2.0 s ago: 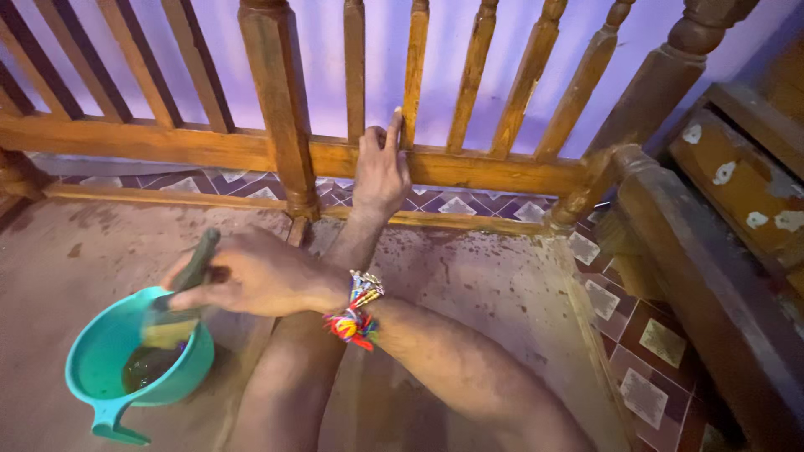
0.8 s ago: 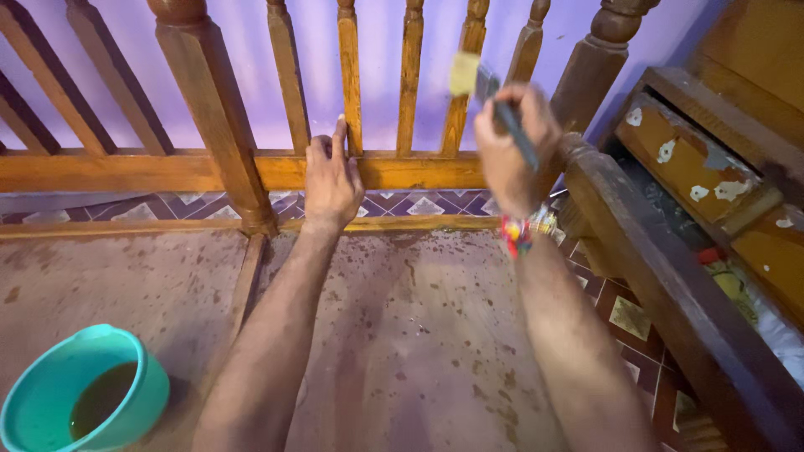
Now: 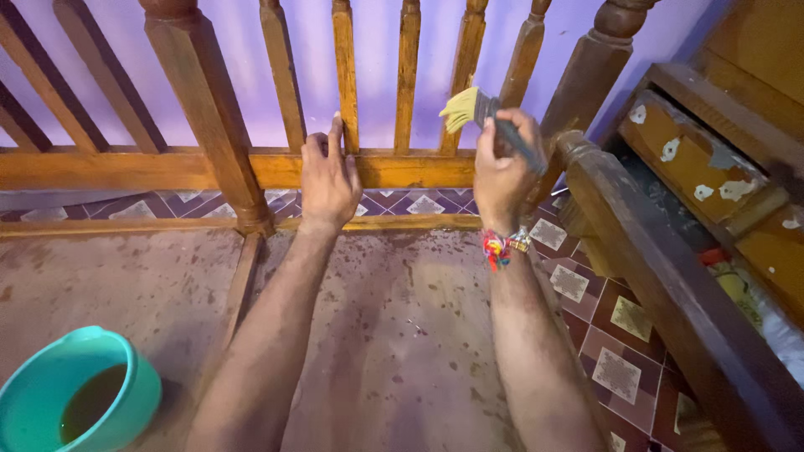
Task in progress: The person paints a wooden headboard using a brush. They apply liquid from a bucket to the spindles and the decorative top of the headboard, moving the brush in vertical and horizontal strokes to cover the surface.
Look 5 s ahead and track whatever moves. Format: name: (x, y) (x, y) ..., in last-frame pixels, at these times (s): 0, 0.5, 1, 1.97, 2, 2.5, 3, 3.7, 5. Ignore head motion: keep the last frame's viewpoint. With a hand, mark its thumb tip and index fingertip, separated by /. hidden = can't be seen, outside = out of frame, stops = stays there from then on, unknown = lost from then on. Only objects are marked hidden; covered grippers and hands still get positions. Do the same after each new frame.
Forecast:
paintbrush with dark handle: (494, 122) (461, 185) (485, 151) (458, 165) (457, 173) (488, 142) (509, 156) (512, 164) (524, 142)
left hand: (348, 159)/(333, 117) (350, 158)/(332, 114) (352, 158)/(334, 115) (356, 171)/(335, 131) (356, 172)/(335, 132) (358, 171)/(336, 131) stops
right hand: (490, 122)/(498, 117) (456, 181)/(466, 182) (478, 160)/(490, 161) (456, 181)/(457, 167) (455, 185)/(455, 174) (477, 164)/(475, 154) (510, 156)/(516, 145) (511, 159)/(511, 155) (532, 156)/(535, 147)

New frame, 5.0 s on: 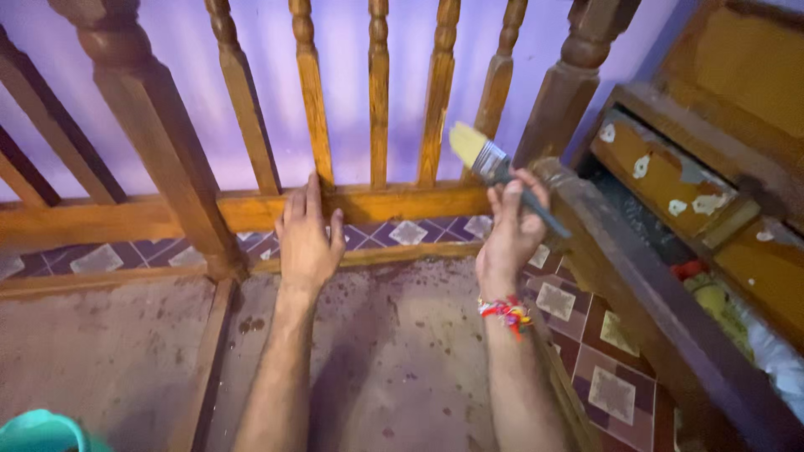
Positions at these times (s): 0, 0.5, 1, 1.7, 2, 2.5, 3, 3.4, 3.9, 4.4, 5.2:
paintbrush with dark handle: (502, 172) (489, 163) (494, 147) (534, 67) (515, 55) (514, 43) (450, 101) (500, 32) (492, 44) (465, 137) (464, 145)
left hand: (338, 213)/(309, 172) (338, 212)/(309, 171) (335, 211)/(308, 169) (332, 210)/(307, 168) (330, 208)/(304, 166) (329, 204)/(302, 163) (328, 206)/(302, 166) (330, 204)/(302, 166) (378, 97)/(368, 45) (383, 121)/(387, 79) (375, 145)/(381, 107)
right hand: (511, 186)/(514, 176) (503, 187)/(509, 176) (506, 162)/(511, 148) (529, 83)/(537, 70) (521, 71)/(526, 57) (510, 70)/(511, 53) (456, 105)/(451, 95) (492, 51)/(498, 34) (487, 64)/(483, 50) (457, 137)/(453, 130) (465, 154)/(459, 147)

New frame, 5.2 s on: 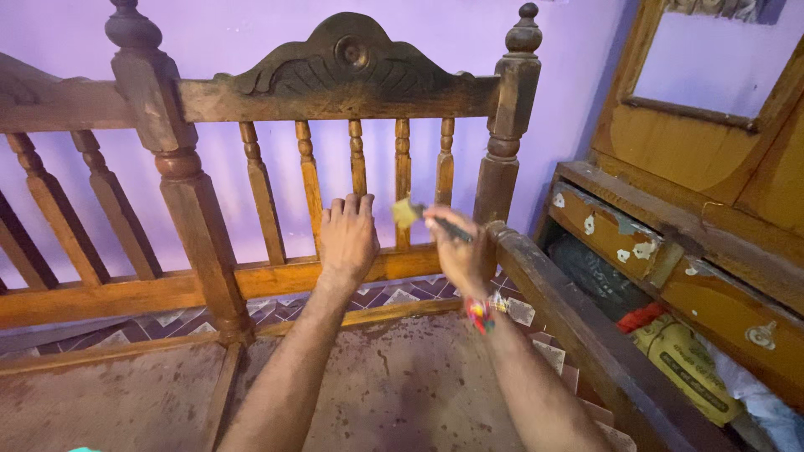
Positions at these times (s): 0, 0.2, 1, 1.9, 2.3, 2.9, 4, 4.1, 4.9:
paintbrush with dark handle: (431, 218) (447, 189) (452, 218) (467, 233) (459, 234) (459, 227) (446, 161) (448, 159) (443, 167)
left hand: (363, 223)/(367, 196) (365, 223)/(368, 199) (364, 242)/(366, 217) (397, 255)/(400, 236) (397, 253)/(402, 236) (397, 243)/(401, 224) (391, 234)/(396, 214) (393, 232)/(396, 216) (387, 236)/(389, 215)
right hand: (433, 225)/(428, 220) (440, 202)/(438, 195) (450, 233)/(450, 225) (466, 250)/(461, 244) (464, 241)/(457, 237) (468, 243)/(455, 236) (449, 180)/(436, 174) (449, 174)/(436, 168) (444, 169)/(434, 155)

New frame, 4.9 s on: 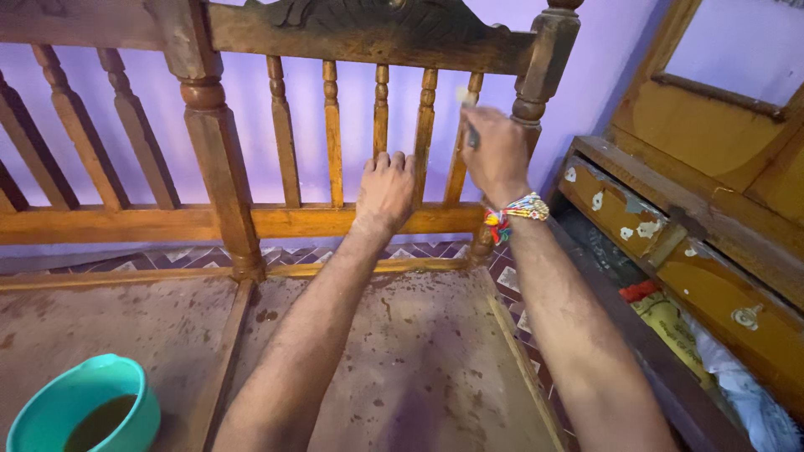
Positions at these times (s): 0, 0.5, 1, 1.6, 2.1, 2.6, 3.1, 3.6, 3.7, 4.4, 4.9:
paintbrush with dark handle: (469, 118) (488, 109) (527, 94) (460, 144) (465, 155) (443, 173) (445, 140) (431, 151) (428, 147) (424, 146) (431, 163)
left hand: (402, 186)/(406, 166) (398, 186)/(403, 167) (398, 198)/(400, 171) (422, 173)/(415, 140) (445, 144)/(457, 133) (447, 176)/(453, 152) (462, 139)/(454, 134) (452, 155)/(455, 130) (444, 145)/(443, 122) (442, 145)/(441, 122) (446, 162)/(447, 145)
right hand: (469, 121)/(461, 104) (492, 115)/(481, 98) (521, 101)/(514, 90) (458, 160)/(445, 150) (454, 170)/(482, 145) (452, 173)/(451, 164) (463, 189)/(477, 169) (478, 176)/(496, 143) (485, 173)/(497, 141) (493, 201)/(500, 194) (490, 207)/(496, 201)

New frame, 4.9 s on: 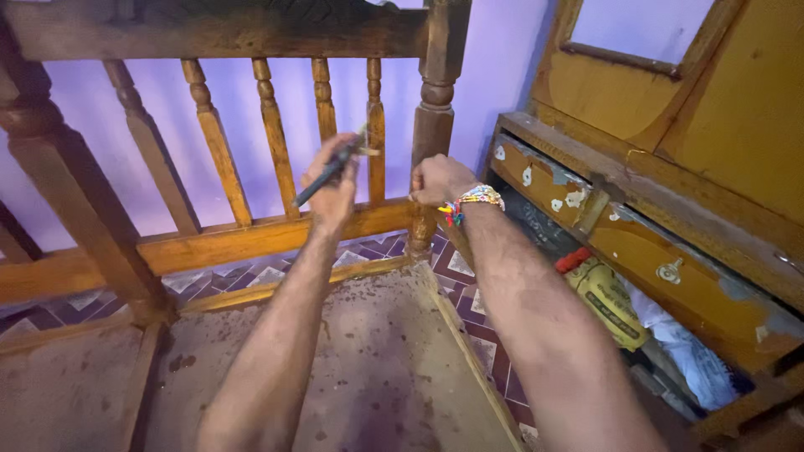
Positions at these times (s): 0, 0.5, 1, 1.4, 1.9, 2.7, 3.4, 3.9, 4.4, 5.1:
paintbrush with dark handle: (339, 162) (354, 208) (358, 207) (365, 196) (372, 144) (395, 209) (411, 183) (415, 103) (421, 138) (378, 221)
left hand: (356, 158)/(354, 139) (368, 203)/(372, 189) (361, 199)/(368, 186) (374, 196)/(374, 179) (373, 152)/(381, 132) (381, 199)/(408, 187) (394, 186)/(389, 182) (395, 105)/(406, 84) (402, 139)/(414, 124) (388, 217)/(392, 200)
right hand: (414, 200)/(420, 193) (418, 195)/(424, 188) (420, 195)/(425, 189) (419, 195)/(425, 189) (421, 197)/(426, 189) (429, 189)/(425, 187) (432, 180)/(427, 174) (445, 164)/(436, 162) (446, 166)/(444, 167) (438, 171)/(438, 168)

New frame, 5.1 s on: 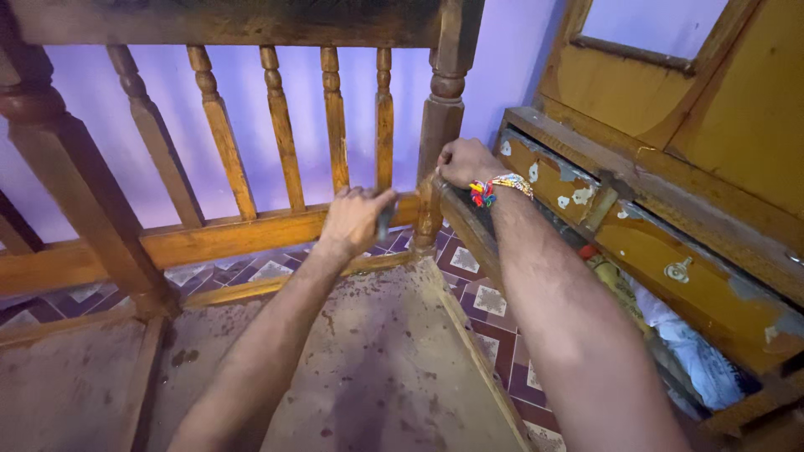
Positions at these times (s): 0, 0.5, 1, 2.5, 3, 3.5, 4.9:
paintbrush with dark handle: (383, 220) (382, 210) (372, 162) (362, 143) (193, 249) (251, 173) outside
left hand: (393, 216)/(397, 199) (371, 209)/(387, 196) (367, 165)/(371, 149) (374, 204)/(347, 190) (468, 213)/(451, 175) (478, 199)/(477, 178) (373, 134)/(373, 99)
right hand: (443, 170)/(443, 167) (440, 178)/(443, 169) (438, 181)/(443, 172) (353, 164)/(357, 153) (193, 282)/(197, 268) (237, 160)/(243, 161) outside

